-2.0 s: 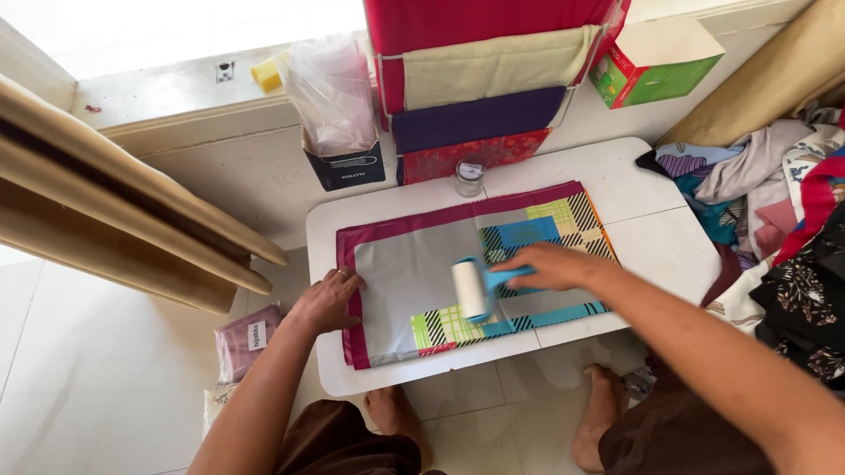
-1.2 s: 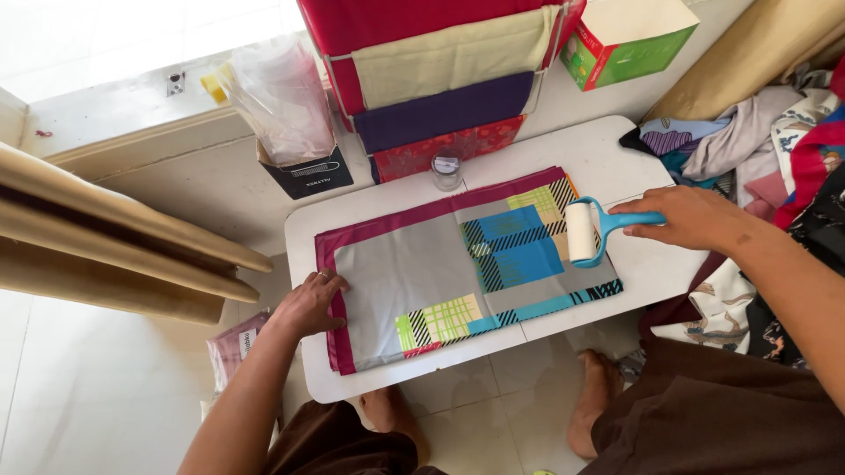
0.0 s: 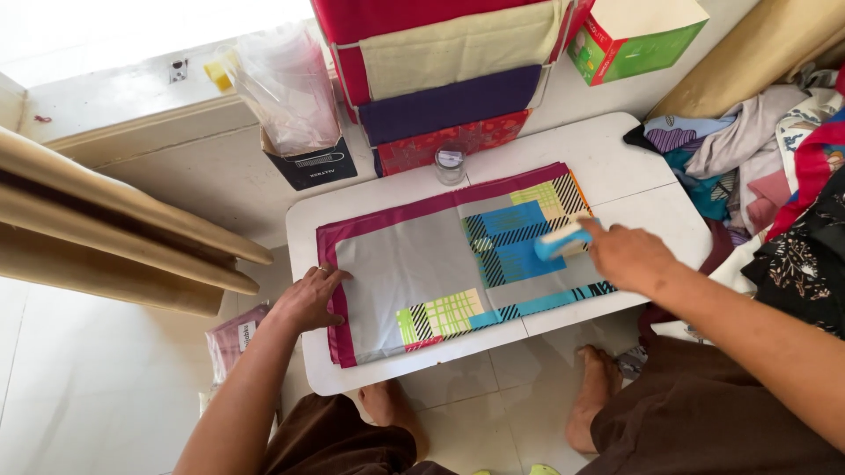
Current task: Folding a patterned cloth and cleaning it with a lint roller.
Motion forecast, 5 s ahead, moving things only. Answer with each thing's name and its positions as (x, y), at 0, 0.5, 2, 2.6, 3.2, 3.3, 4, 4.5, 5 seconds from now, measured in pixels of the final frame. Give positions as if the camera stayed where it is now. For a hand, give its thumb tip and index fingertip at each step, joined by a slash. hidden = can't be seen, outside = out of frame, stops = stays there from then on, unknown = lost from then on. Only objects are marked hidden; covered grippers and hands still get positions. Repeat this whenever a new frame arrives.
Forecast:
blue lint roller: (565, 241) (528, 176) (581, 188) (378, 245) (351, 240) (382, 233) (599, 225) (557, 190) (578, 253)
left hand: (336, 324)/(345, 279) (334, 323)/(344, 278) (329, 317)/(330, 273) (324, 293)/(317, 281) (345, 321)/(349, 295) (345, 323)/(349, 296) (339, 329)/(340, 280) (337, 334)/(343, 282) (335, 339)/(345, 284)
right hand: (596, 240)/(586, 221) (544, 185)/(538, 167) (613, 196)/(594, 176) (405, 241)/(386, 230) (382, 237)/(360, 224) (413, 229)/(391, 217) (653, 225)/(652, 206) (578, 200)/(580, 189) (606, 250)/(607, 238)

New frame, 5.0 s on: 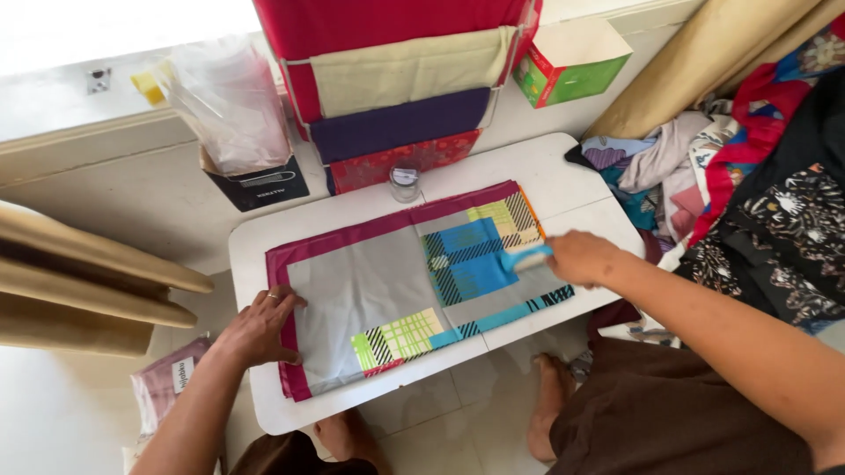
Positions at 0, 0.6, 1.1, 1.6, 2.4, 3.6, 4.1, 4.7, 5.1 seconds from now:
blue lint roller: (528, 259) (521, 237) (545, 243) (520, 268) (299, 371) (368, 302) (321, 314) (548, 252) (464, 241)
left hand: (291, 363)/(300, 304) (291, 362)/(299, 304) (292, 363)/(299, 303) (294, 380)/(302, 302) (270, 327)/(291, 310) (259, 314)/(264, 303) (272, 336)/(274, 306) (272, 341)/(273, 305) (272, 343)/(271, 307)
right hand: (553, 255)/(552, 243) (547, 233)/(549, 231) (569, 248)/(559, 234) (559, 257)/(528, 253) (338, 365)/(306, 355) (402, 297)/(378, 287) (357, 316)/(331, 302) (589, 247)/(555, 239) (499, 238)/(475, 227)

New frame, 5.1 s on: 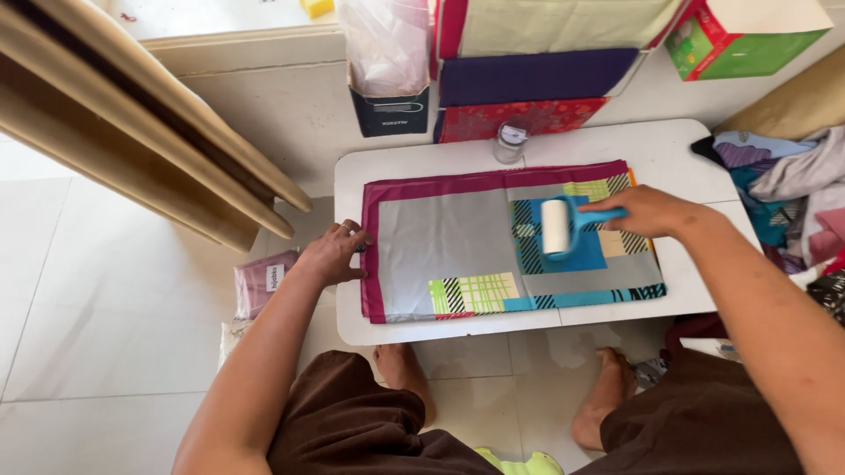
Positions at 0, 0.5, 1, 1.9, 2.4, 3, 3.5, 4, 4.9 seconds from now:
blue lint roller: (569, 223) (382, 216) (477, 209) (620, 190) (614, 228) (502, 190) (371, 197) (540, 179) (622, 178)
left hand: (360, 276)/(365, 243) (366, 262)/(357, 230) (365, 275)/(367, 240) (364, 270)/(367, 238) (366, 272)/(367, 239) (370, 270)/(365, 236) (393, 269)/(401, 253) (392, 281)/(405, 248) (391, 288)/(394, 229)
right hand: (612, 228)/(585, 212) (405, 214)/(392, 198) (512, 205)/(491, 195) (638, 203)/(642, 196) (636, 225)/(645, 214) (526, 185)/(509, 176) (396, 189)/(375, 181) (575, 177)/(551, 165) (651, 192)/(656, 178)

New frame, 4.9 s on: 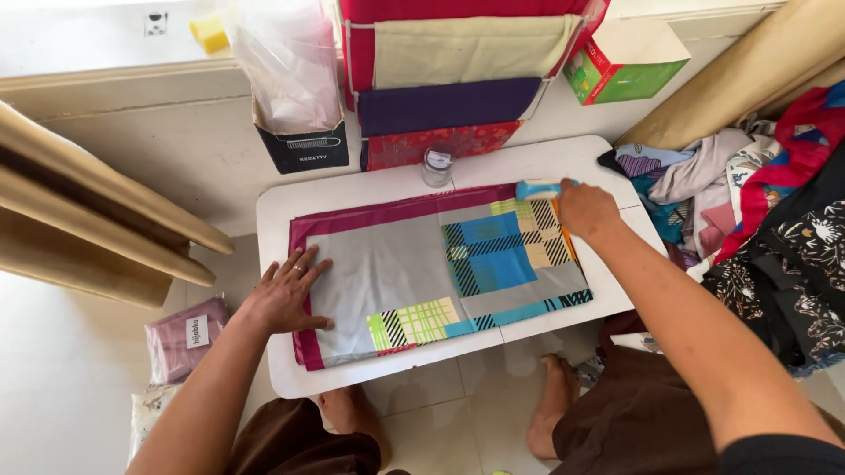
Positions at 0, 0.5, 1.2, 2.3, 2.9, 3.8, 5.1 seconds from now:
blue lint roller: (540, 190) (562, 276) (480, 299) (585, 296) (454, 274) (480, 269) (523, 223)
left hand: (331, 325)/(328, 262) (331, 324)/(330, 260) (323, 339)/(328, 272) (308, 356)/(321, 280) (304, 289)/(293, 276) (321, 336)/(318, 291) (310, 302)/(299, 266)
right hand: (566, 201)/(569, 188) (596, 285)/(595, 270) (514, 299)/(492, 285) (615, 299)/(594, 283) (472, 270)/(459, 259) (503, 271)/(488, 256) (553, 222)/(539, 207)

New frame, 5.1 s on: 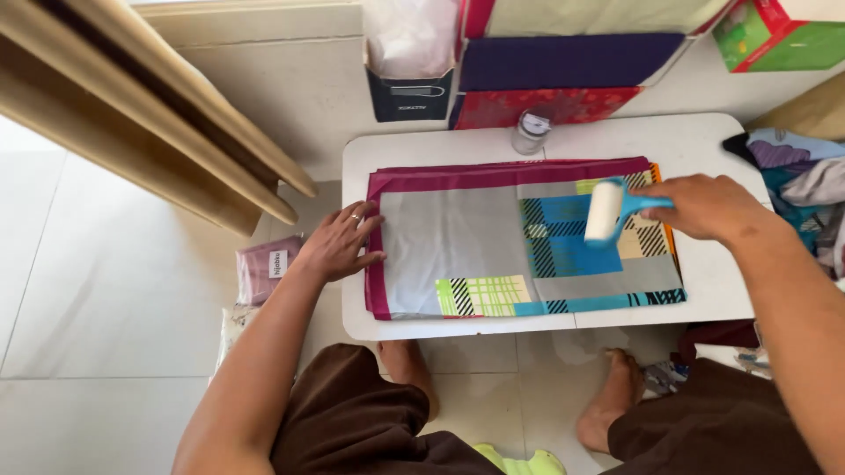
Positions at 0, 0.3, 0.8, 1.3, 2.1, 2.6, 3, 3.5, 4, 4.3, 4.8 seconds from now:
blue lint roller: (617, 210) (525, 221) (369, 202) (455, 184) (704, 204) outside outside hidden hidden hidden hidden
multicolored patterned cloth: (518, 240) (518, 240) (518, 240) (518, 240) (518, 240) (518, 240) (518, 240) (525, 237) (547, 231) (587, 226) (620, 245)
left hand: (382, 253)/(377, 217) (369, 239)/(372, 210) (337, 223)/(356, 200) (391, 259)/(388, 241) (384, 261)/(386, 245) (424, 306)/(426, 263) (415, 321)/(422, 294) (405, 300)/(410, 294) (404, 276)/(402, 264) (389, 262)/(396, 252) (353, 232)/(364, 214)
right hand: (653, 213)/(640, 195) (563, 224)/(545, 203) (399, 210)/(387, 193) (479, 189)/(468, 179) (713, 208)/(701, 195) outside outside (666, 319)/(653, 284) (722, 253)/(709, 242) (787, 218)/(769, 205) outside/(830, 184)

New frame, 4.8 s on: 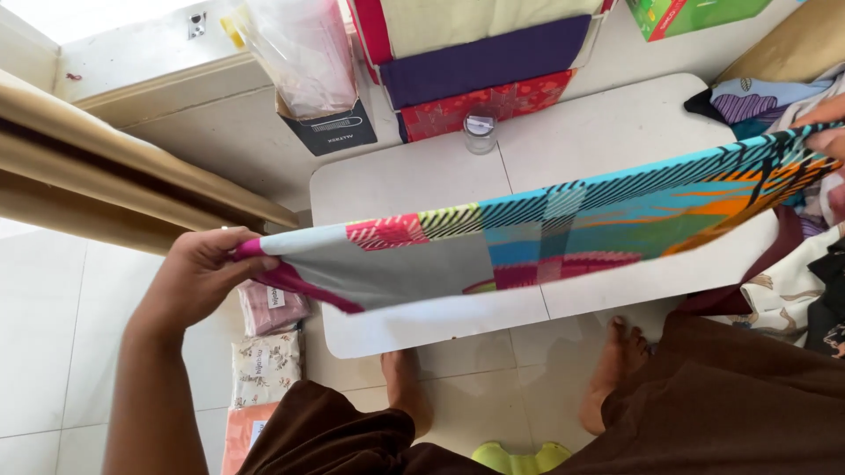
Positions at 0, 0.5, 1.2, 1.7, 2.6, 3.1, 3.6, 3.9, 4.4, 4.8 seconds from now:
blue lint roller: hidden outside outside outside (616, 225) (535, 164) (512, 217) (598, 196) (582, 153) (612, 242)
multicolored patterned cloth: (528, 237) (480, 227) (486, 218) (469, 252) stops
left hand: (271, 268)/(282, 249) (344, 209)/(339, 211) (380, 235)/(376, 199) (330, 267)/(322, 237) (370, 306)/(366, 292) (382, 268)/(390, 253) (477, 252)/(473, 201) (406, 271)/(410, 237) (355, 317)/(359, 259) (354, 316)/(357, 259)
right hand: (807, 135)/(777, 131) (612, 141)/(605, 140) (583, 180)/(580, 160) outside (652, 213)/(658, 205) (593, 187)/(583, 147) (571, 241)/(564, 201) (636, 212)/(630, 187) (608, 166)/(612, 150) (645, 234)/(648, 220)

